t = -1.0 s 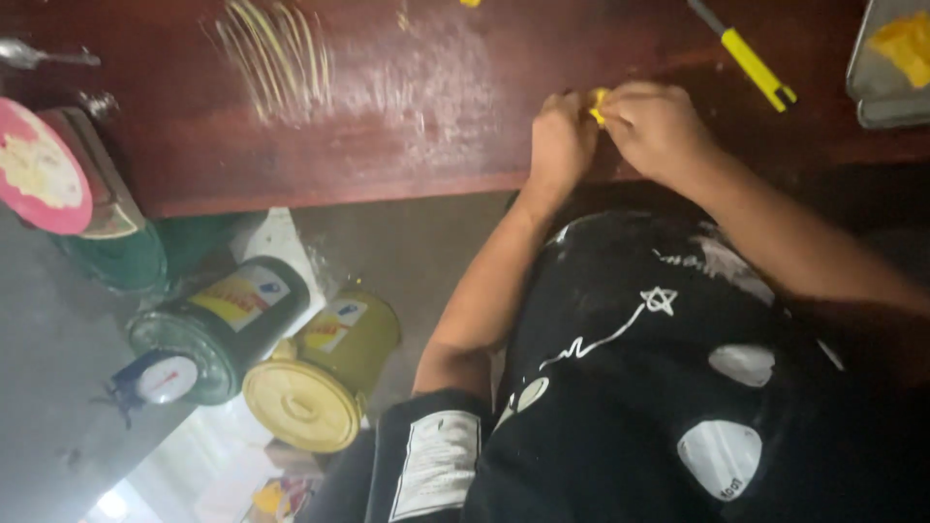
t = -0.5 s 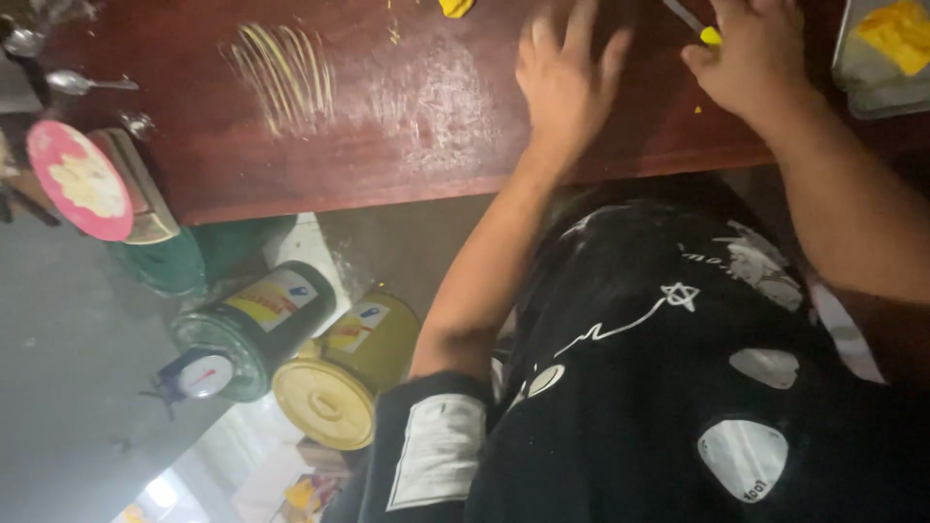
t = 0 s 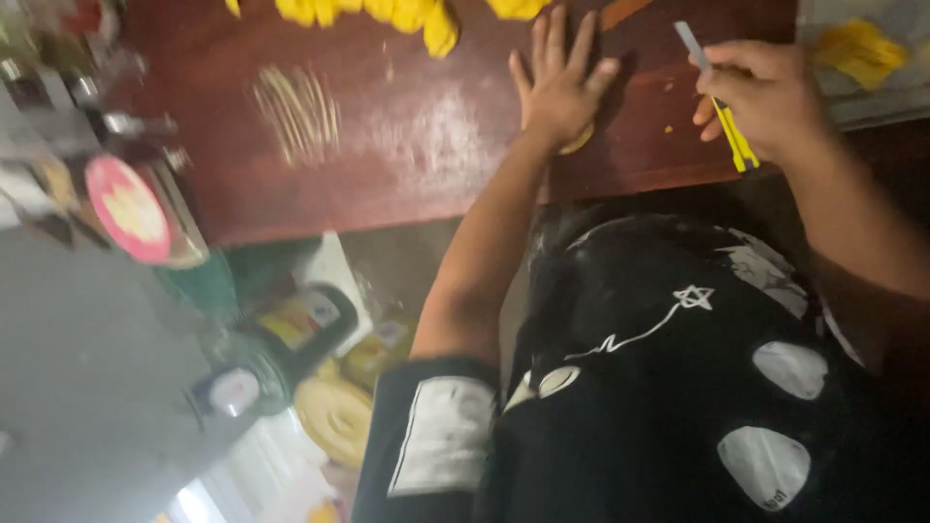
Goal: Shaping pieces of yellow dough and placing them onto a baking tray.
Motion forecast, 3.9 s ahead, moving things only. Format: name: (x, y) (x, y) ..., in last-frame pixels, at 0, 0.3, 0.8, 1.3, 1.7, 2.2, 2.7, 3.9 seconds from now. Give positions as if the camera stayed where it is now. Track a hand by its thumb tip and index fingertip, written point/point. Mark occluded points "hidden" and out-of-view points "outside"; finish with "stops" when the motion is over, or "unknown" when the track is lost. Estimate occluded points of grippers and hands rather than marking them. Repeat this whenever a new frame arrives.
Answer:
piece of yellow dough: (575, 138) (573, 114) (563, 87) (564, 79) (566, 72) (567, 64) (593, 41) (619, 104)
yellow utility knife: (719, 102) (714, 108) (709, 117) (683, 110) (689, 119) hidden hidden hidden
left hand: (608, 68)/(584, 20) (568, 107)/(568, 89) (562, 123)/(559, 83) (578, 40)/(549, 8) (597, 56)/(578, 26) (585, 65)/(559, 61) (573, 68)/(579, 36) (619, 94)/(626, 62)
right hand: (704, 82)/(697, 63) (704, 91)/(700, 70) (696, 103)/(692, 85) (682, 118)/(679, 95) (686, 129)/(683, 102) (670, 91)/(661, 47) (722, 126)/(723, 93) (735, 167)/(723, 131)

